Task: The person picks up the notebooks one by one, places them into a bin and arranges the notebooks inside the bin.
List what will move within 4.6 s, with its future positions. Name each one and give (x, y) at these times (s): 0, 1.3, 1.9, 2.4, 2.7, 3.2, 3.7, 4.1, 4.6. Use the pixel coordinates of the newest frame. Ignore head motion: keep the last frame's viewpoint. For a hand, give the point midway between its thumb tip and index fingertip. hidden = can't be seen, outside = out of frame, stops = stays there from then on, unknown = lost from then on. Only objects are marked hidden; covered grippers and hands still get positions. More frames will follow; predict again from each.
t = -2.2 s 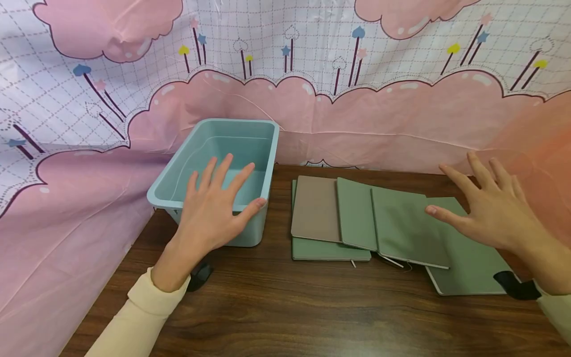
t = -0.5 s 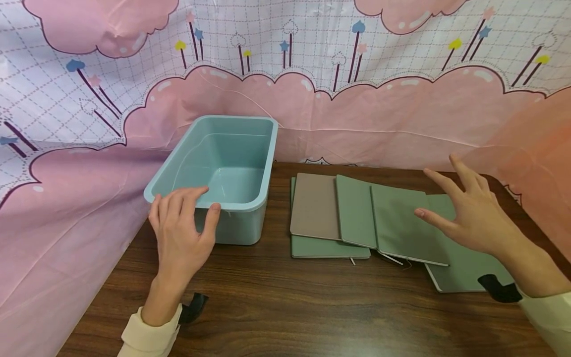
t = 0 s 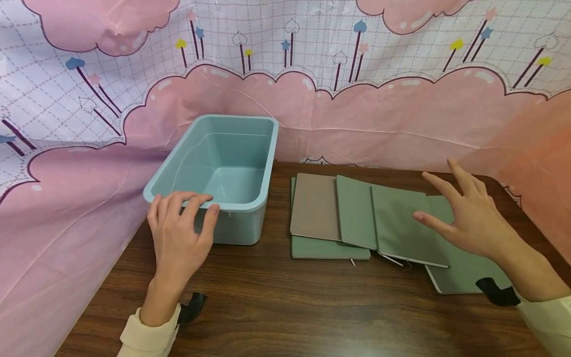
right hand: (421, 195) (394, 214) (380, 228) (374, 231) stops

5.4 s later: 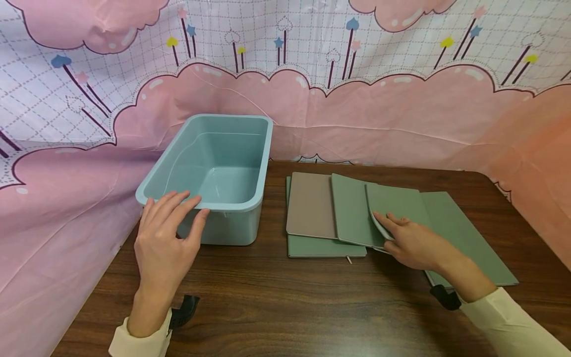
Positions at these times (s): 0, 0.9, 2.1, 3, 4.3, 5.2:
small green notebook: (401, 217) (400, 215) (402, 196) (396, 184) (371, 170) (354, 159)
right hand: (381, 226) (389, 223) (415, 197) (415, 180) (398, 152) (378, 143)

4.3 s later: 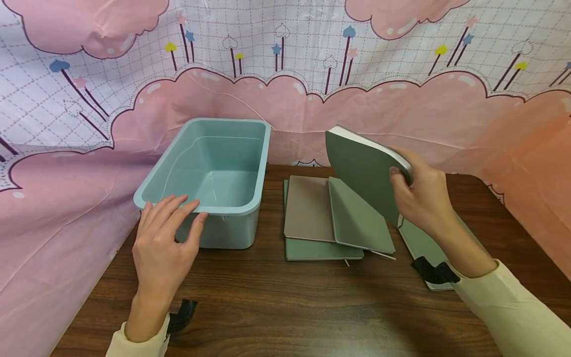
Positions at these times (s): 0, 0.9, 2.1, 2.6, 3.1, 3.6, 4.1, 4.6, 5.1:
small green notebook: (368, 175) (351, 163) (317, 145) (297, 135) (273, 132) (255, 129) (245, 132) (241, 138) (239, 146)
right hand: (393, 157) (374, 148) (340, 135) (323, 129) (299, 128) (282, 127) (273, 131) (267, 139) (263, 149)

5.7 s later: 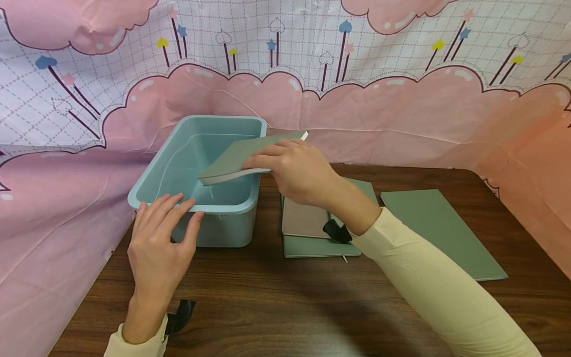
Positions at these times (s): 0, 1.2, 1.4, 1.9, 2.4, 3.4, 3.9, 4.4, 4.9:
small green notebook: (250, 158) (248, 163) (246, 164) (243, 173) (243, 181) stops
right hand: (265, 164) (271, 169) (271, 169) (264, 173) (266, 168) (272, 164) (275, 164) (285, 168) (300, 172)

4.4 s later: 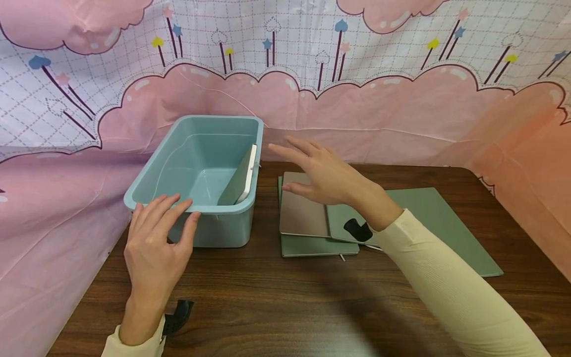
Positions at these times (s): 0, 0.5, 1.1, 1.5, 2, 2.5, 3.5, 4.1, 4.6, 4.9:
right hand: (281, 168) (296, 172) (315, 176) (328, 176) (344, 178) (360, 181) (385, 191) (388, 212) (388, 220) (389, 221)

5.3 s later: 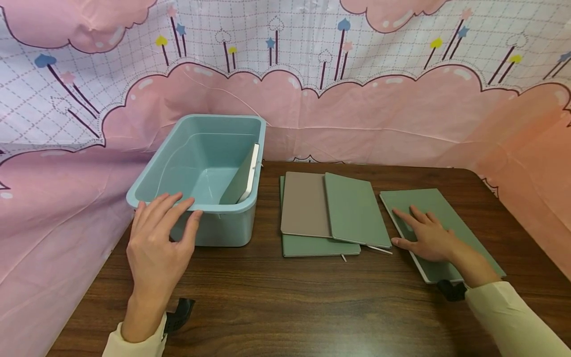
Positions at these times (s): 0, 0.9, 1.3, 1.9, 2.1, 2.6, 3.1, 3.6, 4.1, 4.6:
right hand: (393, 222) (396, 222) (398, 222) (402, 223) (402, 222) (409, 227) (411, 234) (411, 225) (414, 228) (432, 228)

